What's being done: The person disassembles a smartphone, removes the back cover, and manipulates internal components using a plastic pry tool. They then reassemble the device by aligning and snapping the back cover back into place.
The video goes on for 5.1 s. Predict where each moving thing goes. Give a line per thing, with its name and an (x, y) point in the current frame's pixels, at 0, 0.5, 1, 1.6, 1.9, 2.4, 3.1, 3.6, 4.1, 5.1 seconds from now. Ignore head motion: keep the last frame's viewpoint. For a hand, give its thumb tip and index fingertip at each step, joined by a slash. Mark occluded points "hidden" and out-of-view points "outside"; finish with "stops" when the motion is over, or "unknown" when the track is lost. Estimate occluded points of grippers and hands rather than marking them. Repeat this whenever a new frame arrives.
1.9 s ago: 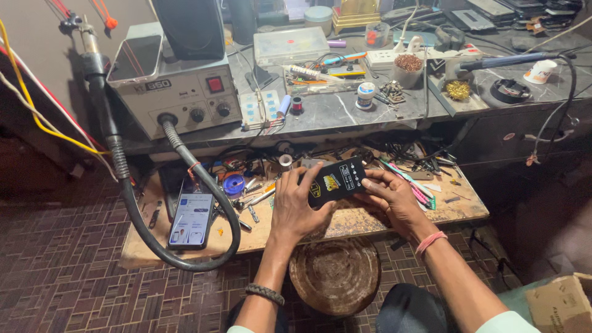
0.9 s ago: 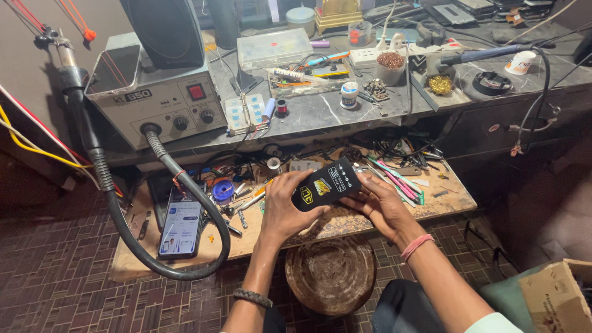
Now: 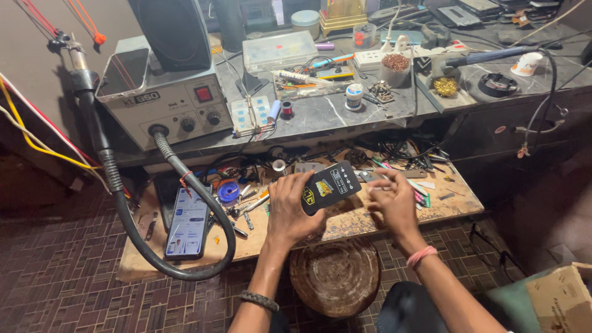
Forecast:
black phone screen panel with yellow logos: (330, 187) (324, 194) (337, 171) (333, 176) (337, 174) (347, 171) (351, 176) (346, 177) (339, 178) (331, 173)
opened smartphone body with exposed internals: (331, 191) (323, 197) (334, 174) (330, 178) (329, 181) (329, 183) (325, 180) stops
left hand: (321, 208)/(310, 173) (322, 215)/(312, 164) (301, 191)/(300, 193) (325, 184)/(330, 170) (326, 186)/(328, 171) (327, 187)/(328, 170) (323, 185)/(321, 168) stops
right hand: (370, 186)/(376, 169) (348, 214)/(325, 171) (340, 200)/(353, 168) (333, 197)/(333, 187) (337, 192)/(340, 186) (344, 184)/(341, 181) (352, 199)/(354, 181) (347, 196)/(350, 186) (337, 191)/(341, 188) (334, 186)/(333, 179)

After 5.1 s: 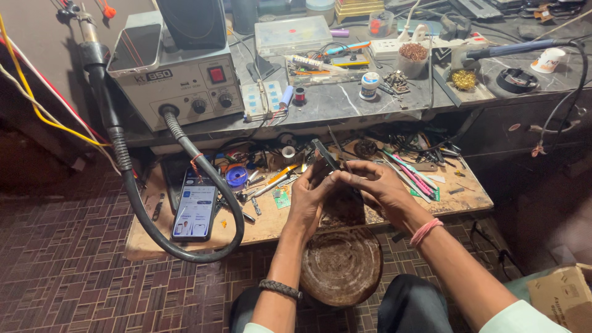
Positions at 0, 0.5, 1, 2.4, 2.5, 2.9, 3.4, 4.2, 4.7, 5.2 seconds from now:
opened smartphone body with exposed internals: (334, 169) (331, 167) (331, 169) (335, 172) (336, 170) (338, 170) (339, 170) (340, 170) (341, 173) (344, 175)
left hand: (336, 176)/(332, 157) (335, 176)/(332, 160) (338, 178)/(336, 164) (316, 167)/(324, 167) (313, 167)/(319, 167) (308, 164)/(318, 167) (307, 163)/(319, 162) (307, 165)/(309, 158) (310, 166)/(313, 160) (313, 166)/(316, 159)
right hand: (346, 177)/(344, 169) (338, 185)/(338, 171) (340, 193)/(342, 170) (337, 188)/(359, 154) (351, 174)/(366, 150) (373, 168)/(369, 169) (375, 166)/(370, 170) (361, 181)/(363, 171) (366, 180)/(367, 171) (356, 176)/(355, 166)

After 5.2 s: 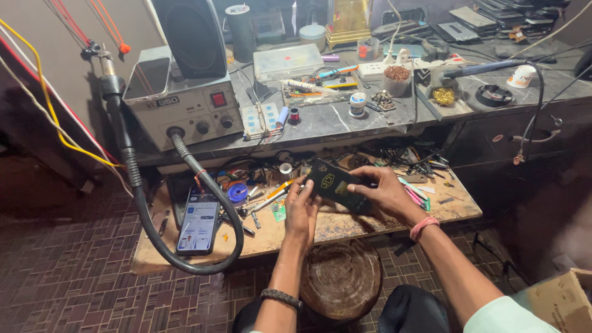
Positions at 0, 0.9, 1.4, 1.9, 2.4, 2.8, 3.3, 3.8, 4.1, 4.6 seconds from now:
opened smartphone body with exposed internals: (339, 189) (337, 200) (339, 206) (336, 208) (338, 212) (339, 217) (339, 220) (335, 218) (336, 217) (337, 207)
left hand: (308, 181)/(311, 175) (312, 212)/(312, 194) (318, 221)/(319, 214) (321, 227)/(319, 215) (321, 234)/(328, 213) (319, 242)/(330, 218) (320, 251)/(332, 218) (318, 240)/(323, 224) (323, 233)/(322, 206) (324, 227)/(314, 194)
right hand: (350, 189)/(348, 180) (357, 212)/(345, 199) (346, 222)/(342, 198) (344, 223)/(333, 190) (349, 227)/(334, 196) (349, 233)/(331, 201) (348, 237)/(332, 201) (346, 237)/(331, 200) (351, 233)/(333, 199) (347, 222)/(334, 189)

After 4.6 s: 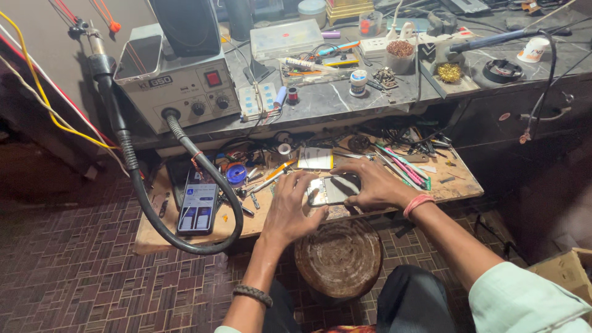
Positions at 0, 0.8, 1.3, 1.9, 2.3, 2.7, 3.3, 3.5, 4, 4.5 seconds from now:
left hand: (324, 210)/(314, 177) (325, 202)/(314, 183) (324, 202)/(311, 178) (315, 199)/(317, 184) stops
right hand: (348, 205)/(334, 172) (360, 175)/(360, 146) (356, 178)/(354, 167) (350, 195)/(332, 180) stops

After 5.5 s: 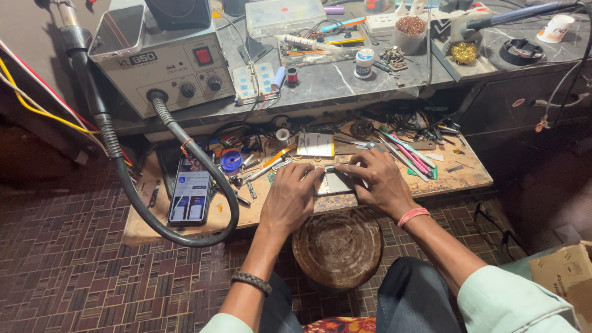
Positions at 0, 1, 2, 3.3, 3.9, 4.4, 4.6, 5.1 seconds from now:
right hand: (356, 184)/(336, 167) (358, 186)/(335, 169) (354, 193)/(323, 171) (347, 195)/(324, 169) (343, 189)/(325, 168) (326, 173)/(330, 168) (325, 170)/(327, 165) (339, 178)/(327, 166)

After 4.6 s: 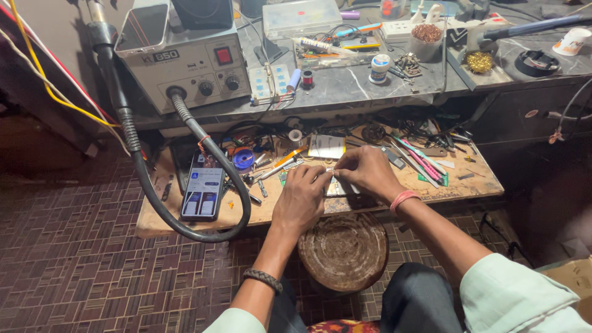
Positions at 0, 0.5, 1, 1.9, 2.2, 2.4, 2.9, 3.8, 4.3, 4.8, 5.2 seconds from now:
opened smartphone body with exposed internals: (339, 183) (337, 183) (338, 182) (339, 184) (339, 184) (339, 184) (344, 182) (346, 182) (347, 179) (353, 177) (357, 177)
left hand: (324, 188)/(330, 172) (323, 187)/(329, 172) (322, 189)/(329, 174) (322, 191)/(331, 170) (324, 191)/(333, 172) (328, 191)/(333, 172) (329, 191)/(333, 174) (323, 196)/(331, 172) (324, 174)/(312, 153) (336, 181)/(320, 163) (337, 196)/(322, 161)
right hand: (336, 172)/(338, 168) (350, 181)/(338, 169) (347, 181)/(341, 171) (343, 178)/(339, 170) (343, 178)/(340, 171) (344, 177)/(341, 170) (354, 196)/(357, 164) (352, 200)/(355, 162) (354, 199)/(358, 157) (366, 178)/(370, 150) (401, 176)/(397, 170)

